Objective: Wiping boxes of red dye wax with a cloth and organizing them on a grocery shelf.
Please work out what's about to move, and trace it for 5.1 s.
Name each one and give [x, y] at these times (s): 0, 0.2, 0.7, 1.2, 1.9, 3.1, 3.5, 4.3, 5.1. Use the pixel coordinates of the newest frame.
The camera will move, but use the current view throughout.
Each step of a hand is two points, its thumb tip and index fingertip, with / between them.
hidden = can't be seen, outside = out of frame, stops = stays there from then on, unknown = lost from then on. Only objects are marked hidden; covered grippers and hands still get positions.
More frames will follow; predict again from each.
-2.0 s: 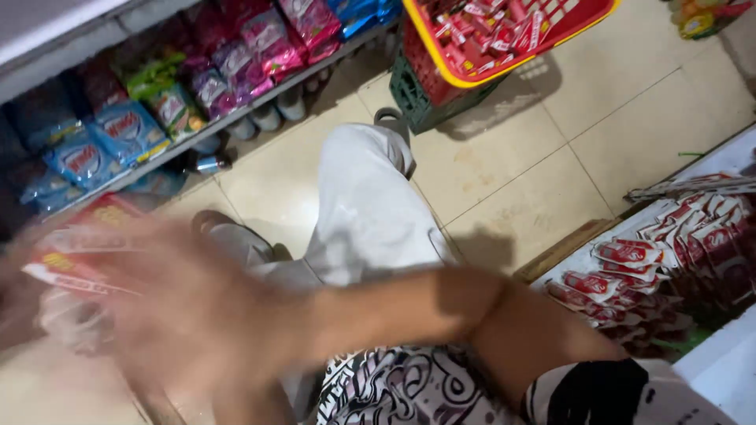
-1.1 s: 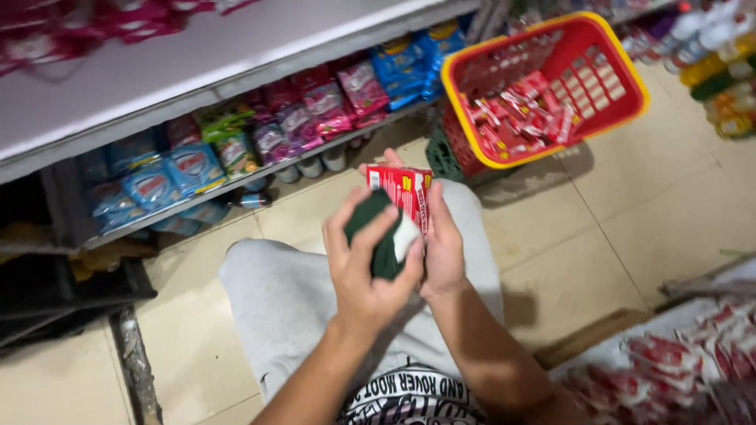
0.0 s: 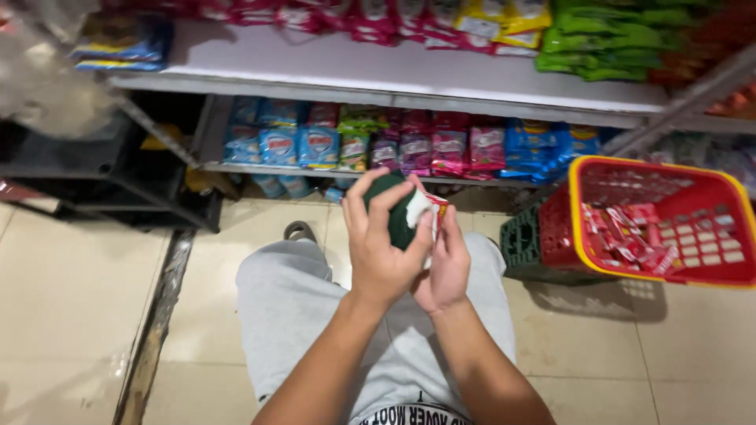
green and white cloth: [397, 213] [457, 250] [534, 232] [457, 240] [364, 239] [505, 269] [426, 227] [371, 225] [486, 230]
red dye wax box: [432, 215] [487, 216] [553, 235] [486, 239] [396, 206] [566, 241] [465, 226] [397, 196] [509, 198]
left hand: [432, 216]/[413, 184] [488, 261]/[478, 227] [565, 248]/[558, 214] [492, 273]/[484, 227] [406, 249]/[370, 207] [527, 290]/[523, 241] [459, 244]/[439, 200] [413, 236]/[378, 200] [522, 245]/[516, 205]
right hand: [455, 201]/[413, 182] [531, 204]/[491, 170] [592, 238]/[551, 204] [527, 244]/[492, 219] [413, 231]/[402, 192] [559, 243]/[599, 199] [483, 249]/[489, 195] [417, 212]/[388, 177] [558, 201]/[516, 179]

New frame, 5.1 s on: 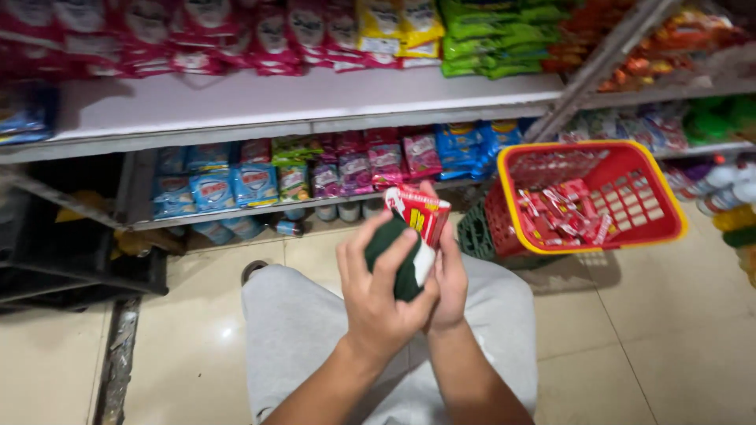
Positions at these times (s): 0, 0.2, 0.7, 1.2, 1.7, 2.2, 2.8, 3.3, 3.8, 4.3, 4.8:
green and white cloth: [398, 257] [416, 276] [382, 277] [315, 266] [327, 256] [392, 271] [334, 280] [325, 293] [348, 270] [358, 263] [310, 276]
red dye wax box: [418, 220] [434, 223] [385, 227] [318, 229] [375, 252] [433, 250] [365, 243] [341, 236] [386, 228] [402, 234] [362, 247]
left hand: [435, 264]/[418, 229] [452, 287]/[438, 252] [418, 286]/[403, 251] [343, 266]/[313, 238] [368, 258]/[343, 227] [425, 287]/[407, 247] [367, 293]/[342, 254] [368, 306]/[331, 267] [395, 278]/[358, 240] [402, 276]/[369, 236] [352, 287]/[319, 248]
right hand: [463, 215]/[420, 202] [475, 218]/[442, 184] [429, 211]/[373, 204] [359, 221]/[303, 222] [401, 248]/[374, 217] [461, 249]/[438, 209] [390, 238]/[359, 206] [366, 231]/[340, 195] [389, 262]/[404, 211] [400, 264]/[417, 222] [366, 264]/[383, 227]

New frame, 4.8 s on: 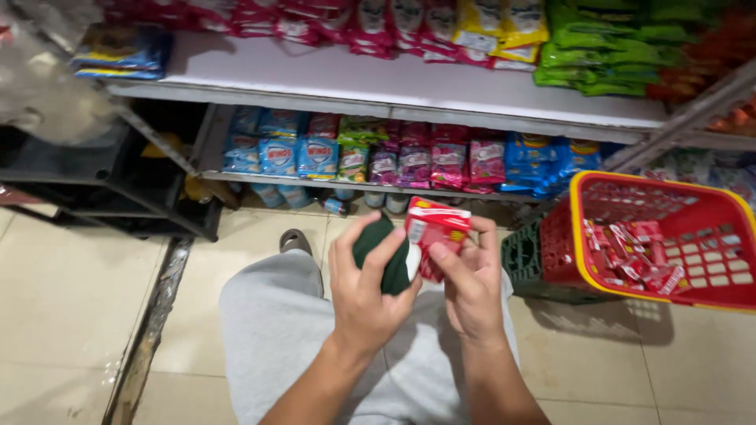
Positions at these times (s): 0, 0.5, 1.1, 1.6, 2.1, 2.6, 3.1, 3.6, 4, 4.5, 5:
green and white cloth: [385, 254] [417, 283] [466, 274] [429, 228] [392, 260] [416, 234] [457, 236] [447, 263] [442, 288] [466, 295] [466, 305]
red dye wax box: [436, 236] [422, 223] [499, 244] [471, 246] [437, 270] [450, 280] [481, 286] [462, 234] [439, 233] [466, 239] [455, 240]
left hand: [422, 273]/[402, 227] [444, 303]/[435, 260] [493, 297]/[491, 252] [459, 253]/[460, 207] [410, 292]/[425, 246] [430, 269]/[444, 223] [467, 265]/[487, 224] [476, 283]/[480, 247] [457, 306]/[474, 290] [483, 332]/[504, 292] [481, 319]/[502, 308]
right hand: [437, 253]/[460, 220] [469, 232]/[447, 205] [532, 260]/[503, 232] [484, 287]/[480, 224] [426, 292]/[426, 229] [443, 312]/[461, 237] [474, 315]/[488, 244] [487, 250]/[467, 215] [463, 241]/[456, 213] [488, 238]/[470, 221] [476, 248]/[459, 223]

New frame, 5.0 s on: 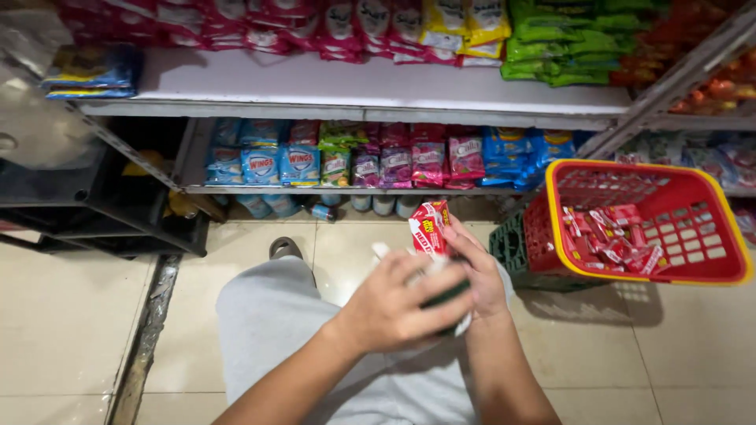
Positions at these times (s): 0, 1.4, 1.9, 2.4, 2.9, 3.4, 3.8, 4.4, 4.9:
green and white cloth: [437, 292] [442, 276] [441, 286] [422, 234] [421, 234] [392, 246] [378, 250] [387, 270] [387, 257]
red dye wax box: [431, 229] [445, 241] [437, 228] [442, 212] [445, 203] [436, 213] [451, 221] [435, 244] [441, 217]
left hand: [452, 305]/[471, 292] [455, 317]/[474, 273] [465, 325]/[479, 280] [448, 260]/[451, 211] [458, 254]/[451, 216] [417, 256]/[426, 236] [399, 251]/[387, 221] [393, 255]/[399, 222] [379, 230]/[398, 217]
right hand: [451, 236]/[435, 212] [481, 220]/[440, 204] [468, 207]/[436, 194] [455, 199]/[426, 198] [461, 196]/[431, 198] [470, 186]/[448, 191] [487, 200]/[463, 165] [488, 229]/[463, 200] [469, 236]/[464, 193]

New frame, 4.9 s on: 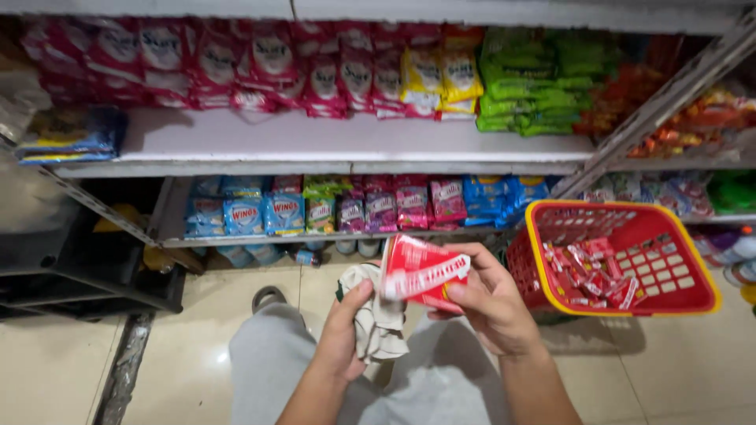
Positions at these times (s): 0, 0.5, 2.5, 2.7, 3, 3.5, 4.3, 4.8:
green and white cloth: [374, 313] [381, 234] hidden [382, 254] [421, 256] [520, 295] [537, 295] [506, 264]
red dye wax box: [425, 273] [408, 188] outside outside hidden hidden hidden hidden
red dye wax box: hidden hidden hidden hidden hidden hidden [575, 279] [521, 246]
left hand: [366, 287]/[384, 273] [379, 205]/[396, 186] unknown
right hand: [453, 293]/[446, 250] [430, 242]/[439, 188] outside outside [618, 1]/[599, 0] [546, 294]/[545, 292] [576, 302]/[581, 291] [563, 237]/[505, 227]

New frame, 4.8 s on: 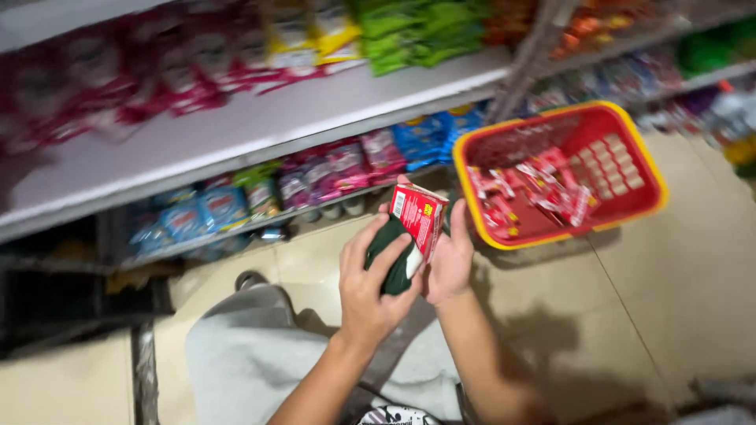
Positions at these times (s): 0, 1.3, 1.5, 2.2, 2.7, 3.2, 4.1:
green and white cloth: [393, 254] [237, 347] [267, 350] [129, 407] outside [114, 413] [64, 399]
red dye wax box: [418, 218] [306, 286] [317, 296] [151, 321] [82, 394] [199, 359] [165, 389]
left hand: [422, 267]/[409, 238] [273, 365]/[227, 325] [298, 368]/[266, 330] [184, 393]/[108, 385] outside [168, 412]/[116, 388] [112, 419]/[58, 388]
right hand: [465, 195]/[396, 198] [336, 277]/[293, 253] [357, 282]/[294, 262] [185, 277]/[93, 277] [100, 374]/[44, 371] [206, 377]/[192, 312] outside/[140, 356]

